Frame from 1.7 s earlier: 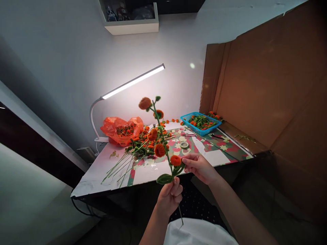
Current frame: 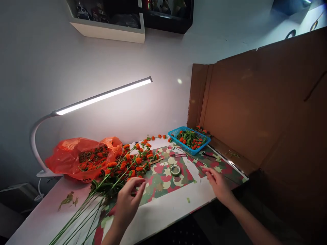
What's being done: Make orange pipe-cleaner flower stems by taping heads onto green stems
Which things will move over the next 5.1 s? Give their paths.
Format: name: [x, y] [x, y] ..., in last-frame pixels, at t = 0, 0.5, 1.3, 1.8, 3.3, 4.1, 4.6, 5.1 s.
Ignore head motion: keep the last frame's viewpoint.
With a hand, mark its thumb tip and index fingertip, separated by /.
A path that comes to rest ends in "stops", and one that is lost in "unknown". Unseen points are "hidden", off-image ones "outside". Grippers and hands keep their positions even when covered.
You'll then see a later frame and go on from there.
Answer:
thin green wire stem: [221, 175] [169, 198] [175, 216] [174, 216] [171, 220] [169, 218] [169, 218] [171, 215]
roll of green floral tape: [175, 170] [175, 170] [174, 163] [173, 166] [173, 168] [173, 169] [171, 170] [173, 166]
left hand: [147, 183]/[147, 182] [159, 161]/[160, 167] [166, 167]/[164, 166] [168, 168]/[164, 168] [168, 169]/[166, 171] stops
right hand: [205, 172]/[203, 173] [183, 191]/[181, 189] [178, 166]/[172, 162] [174, 170]/[169, 166] [177, 172]/[172, 170] [171, 172]/[174, 178] [172, 171]/[169, 173] [172, 170]/[171, 171]

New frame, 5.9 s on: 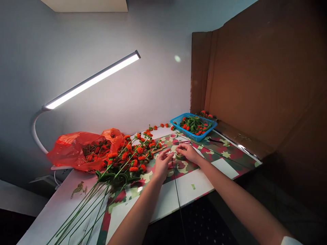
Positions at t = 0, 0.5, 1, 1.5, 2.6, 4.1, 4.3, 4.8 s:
thin green wire stem: [178, 197] [175, 185] stops
left hand: [174, 153]/[171, 149] [172, 146]/[170, 144] stops
right hand: [175, 149]/[176, 151] [172, 141]/[169, 137] [172, 144]/[168, 140] [171, 145]/[168, 141] [169, 147]/[169, 149] [170, 147]/[168, 149] [170, 146]/[170, 149] [170, 147]/[172, 149]

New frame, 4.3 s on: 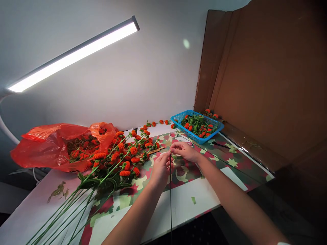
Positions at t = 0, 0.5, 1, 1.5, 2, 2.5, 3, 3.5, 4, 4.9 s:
left hand: [171, 151]/[171, 156] [174, 152]/[172, 156] [173, 151]/[172, 157] [176, 154]/[173, 155] [175, 154]/[173, 155] [175, 154]/[174, 155] [176, 154]/[176, 156] [178, 156]/[176, 158] [179, 156]/[177, 159] [177, 156]/[177, 156]
right hand: [170, 151]/[170, 153] [169, 151]/[172, 153] [171, 152]/[171, 152] [172, 151]/[172, 153] [171, 151]/[172, 153] [171, 151]/[171, 153] [172, 151]/[174, 153] [172, 150]/[175, 143] [171, 150]/[175, 143] [173, 151]/[171, 154]

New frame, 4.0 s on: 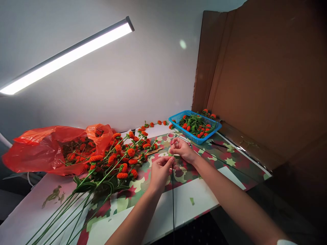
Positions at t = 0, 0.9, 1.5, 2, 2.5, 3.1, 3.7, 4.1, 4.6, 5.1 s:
thin green wire stem: [173, 200] [174, 201] [177, 200] [178, 200] [177, 200] [178, 195] [178, 171] [183, 167] [182, 171] [173, 191]
roll of green floral tape: [178, 161] [179, 164] [179, 165] [177, 162] [178, 161] [177, 161] [179, 155] [185, 154] [185, 154] [176, 158]
small green pipe-cleaner bud: hidden hidden hidden hidden hidden hidden hidden hidden [176, 111] [167, 144]
left hand: [176, 157]/[175, 160] [174, 157]/[175, 157] [175, 157]/[177, 158] [175, 158]/[176, 159] [175, 158]/[175, 158] [176, 159]/[174, 157] [169, 148]/[169, 150] [197, 127]/[199, 129] [183, 117]/[181, 118] [168, 154]/[166, 151]
right hand: [169, 151]/[173, 144] [171, 152]/[169, 155] [172, 152]/[171, 154] [171, 151]/[169, 153] [171, 150]/[174, 153] [173, 149]/[170, 152] [174, 148]/[171, 150] [181, 146]/[177, 149] [178, 146]/[176, 150] [166, 150]/[169, 153]

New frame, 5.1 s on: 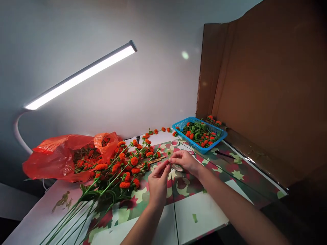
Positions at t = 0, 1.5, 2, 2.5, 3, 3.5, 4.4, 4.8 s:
roll of green floral tape: [178, 169] [179, 170] [178, 172] [179, 175] [179, 174] [180, 172] [179, 174] [182, 175]
left hand: [171, 165]/[169, 160] [173, 167]/[171, 164] [175, 169]/[175, 168] [175, 169]/[174, 170] [175, 169]/[176, 170] [177, 170]/[178, 172] [173, 168]/[175, 169] [176, 171]/[177, 172]

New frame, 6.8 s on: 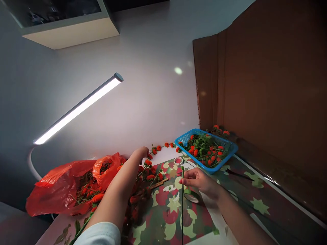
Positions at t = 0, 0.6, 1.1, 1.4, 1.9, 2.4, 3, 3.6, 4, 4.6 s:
thin green wire stem: [182, 214] outside outside outside outside outside outside outside outside outside
roll of green floral tape: [191, 196] [192, 199] [189, 199] [187, 200] [186, 201] [186, 199] [177, 204] [180, 202] [181, 203] [182, 205]
small green pipe-cleaner bud: [182, 168] [184, 167] [177, 173] [176, 174] [174, 177] hidden hidden hidden hidden hidden
orange pipe-cleaner flower head: hidden [174, 165] [171, 174] [170, 174] [170, 174] [170, 173] [170, 173] [169, 172] [169, 174] [171, 173]
left hand: [157, 144]/[156, 143] [178, 180]/[177, 179] [180, 193]/[180, 188] [179, 195]/[177, 187] [178, 195]/[174, 186] [179, 197]/[177, 187] [173, 195]/[173, 187] [175, 196]/[176, 185] [172, 197]/[172, 192] [173, 197]/[174, 199]
right hand: [180, 183]/[186, 186] [181, 180]/[185, 185] [175, 187]/[180, 190] [173, 188]/[177, 189] [172, 189]/[174, 190] [172, 187]/[173, 189] [171, 188]/[168, 187] [171, 187]/[167, 186] [171, 191]/[168, 189] [172, 188]/[171, 190]

